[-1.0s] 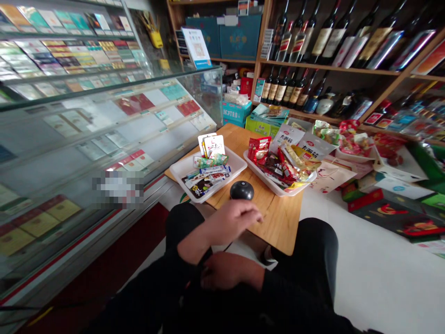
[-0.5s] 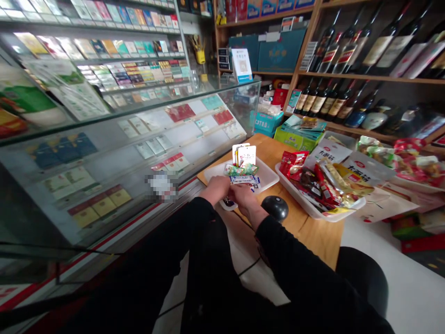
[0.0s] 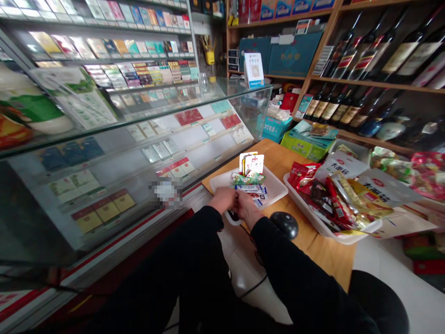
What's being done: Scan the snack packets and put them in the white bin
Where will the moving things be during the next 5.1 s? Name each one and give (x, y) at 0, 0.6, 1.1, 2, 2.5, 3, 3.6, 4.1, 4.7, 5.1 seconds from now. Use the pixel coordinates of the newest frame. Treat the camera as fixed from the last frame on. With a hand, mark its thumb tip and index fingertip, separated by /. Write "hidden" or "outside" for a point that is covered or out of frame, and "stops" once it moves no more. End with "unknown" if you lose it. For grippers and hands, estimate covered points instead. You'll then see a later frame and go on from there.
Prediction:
white snack stick packet with brown print: hidden (245, 198) (285, 212) (292, 202) (291, 204) (290, 205) (319, 193) (314, 181) (311, 185) (311, 185)
left hand: (234, 203)/(233, 199) (235, 210)/(237, 197) (290, 224)/(282, 214) (289, 198)/(286, 201) (286, 199)/(285, 201) (286, 200)/(285, 202) (313, 196)/(311, 196) (316, 198)/(317, 190) (247, 178)/(246, 174) (242, 178)/(241, 181)
right hand: (235, 192)/(234, 193) (256, 207)/(261, 193) (316, 225)/(310, 221) (324, 203)/(319, 211) (322, 206)/(318, 214) (320, 207)/(316, 215) (344, 189)/(338, 189) (342, 187)/(337, 184) (314, 196)/(309, 196) (306, 199)/(302, 200)

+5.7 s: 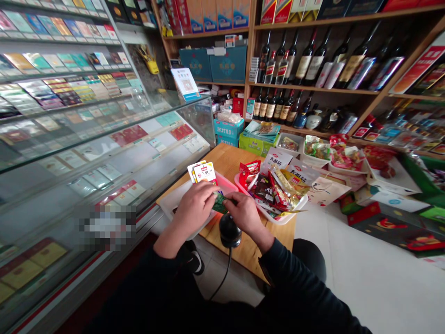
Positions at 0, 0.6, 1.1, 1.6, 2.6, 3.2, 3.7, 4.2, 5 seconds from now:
small green snack packet: (218, 201) (224, 195) (228, 196) (227, 200) (254, 190) (264, 185) stops
small green snack packet: hidden (207, 188) (207, 188) (207, 188) (207, 188) (207, 188) (208, 188) (214, 183) (227, 213)
left hand: (215, 195)/(222, 190) (220, 201)/(220, 204) (220, 201)/(221, 203) (218, 202)/(220, 204) (248, 192)/(249, 191) (246, 191)/(246, 189) (203, 191)/(202, 190) (207, 185)/(207, 185) (224, 200)/(225, 199)
right hand: (225, 201)/(222, 202) (236, 197)/(234, 202) (239, 200)/(236, 204) (237, 204)/(233, 206) (263, 195)/(260, 200) (267, 191)/(265, 193) (255, 197)/(253, 200) (249, 199)/(246, 200) (238, 210)/(236, 212)

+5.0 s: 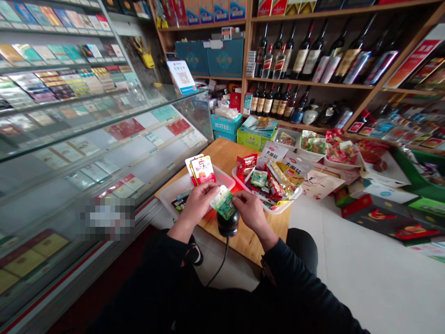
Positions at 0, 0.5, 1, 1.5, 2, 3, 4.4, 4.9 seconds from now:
small green snack packet: (223, 202) (224, 191) (226, 189) (225, 193) (227, 192) (258, 176) stops
left hand: (220, 188)/(221, 188) (219, 194)/(219, 196) (219, 189)/(219, 194) (217, 191)/(219, 194) (220, 190)/(221, 193) (255, 183)/(256, 171) (182, 261)/(183, 255) (182, 252)/(182, 248)
right hand: (234, 198)/(232, 200) (235, 194)/(234, 199) (237, 190)/(235, 196) (235, 195)/(232, 198) (237, 192)/(234, 197) (275, 186)/(275, 176) (260, 244)/(257, 244) (260, 244)/(257, 244)

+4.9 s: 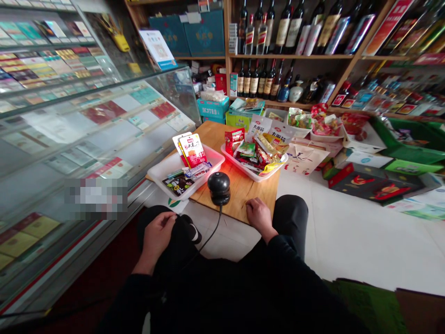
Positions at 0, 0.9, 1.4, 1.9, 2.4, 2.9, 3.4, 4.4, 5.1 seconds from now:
blue and white snack stick packet: (200, 169) (200, 164) (203, 159) (213, 164) (214, 166) (221, 167) (224, 170) stops
left hand: (175, 216)/(176, 214) (190, 176)/(192, 172) (190, 159)/(193, 161) (197, 160)/(200, 162) (199, 162)/(201, 166) (205, 169)/(206, 167) (204, 169)/(207, 168) (206, 169)/(208, 170) (205, 168)/(208, 166)
right hand: (249, 205)/(247, 206) (243, 200)/(243, 202) (240, 195)/(240, 197) (214, 157)/(219, 162) (215, 158)/(221, 164) (220, 161)/(226, 164) (225, 167)/(229, 169) stops

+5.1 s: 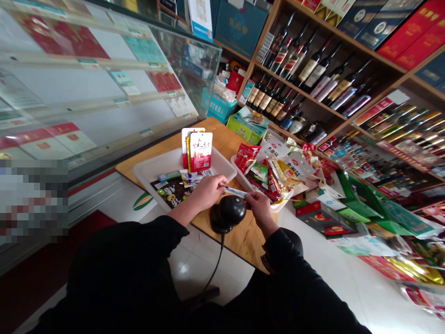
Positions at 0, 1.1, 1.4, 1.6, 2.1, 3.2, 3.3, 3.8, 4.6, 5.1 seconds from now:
blue and white snack stick packet: (236, 192) (278, 171) (278, 173) (275, 176) stops
blue and white snack stick packet: hidden (210, 176) (210, 176) (210, 177) (210, 178) (199, 174) (199, 174) (216, 173) (233, 183) (233, 184)
left hand: (225, 188)/(229, 187) (249, 187)/(250, 184) (243, 183)/(244, 181) (235, 181)/(235, 181) (200, 177)/(198, 177) (192, 176)/(192, 172) (192, 175)/(192, 175) (206, 178)/(205, 182) (220, 183)/(221, 186) (221, 185)/(223, 187)
right hand: (245, 194)/(245, 197) (288, 184)/(291, 184) (280, 185)/(281, 184) (268, 179)/(268, 179) (233, 170)/(234, 172) (210, 178)/(210, 177) (211, 177)/(212, 176) (225, 176)/(228, 175) (241, 186)/(241, 187) (242, 187)/(241, 187)

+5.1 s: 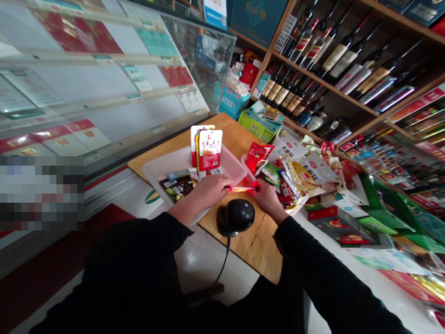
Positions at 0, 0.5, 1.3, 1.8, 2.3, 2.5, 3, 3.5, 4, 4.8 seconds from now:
blue and white snack stick packet: (242, 188) (246, 185) (285, 257) (284, 310) (279, 318) (277, 300) (314, 250) (330, 212) (320, 213) hidden
left hand: (229, 188)/(231, 190) (231, 183)/(232, 185) (249, 238)/(253, 236) (250, 289)/(250, 286) (249, 304)/(247, 304) (249, 284)/(247, 284) (292, 231)/(287, 230) (314, 195)/(308, 193) (302, 200)/(297, 204) (307, 269)/(306, 269)
right hand: (252, 190)/(251, 190) (255, 186)/(253, 186) (278, 245)/(275, 243) (272, 287)/(270, 287) (270, 296)/(268, 293) (271, 282)/(269, 283) (297, 247)/(293, 246) (308, 220)/(304, 219) (304, 219)/(299, 217) (290, 241)/(287, 242)

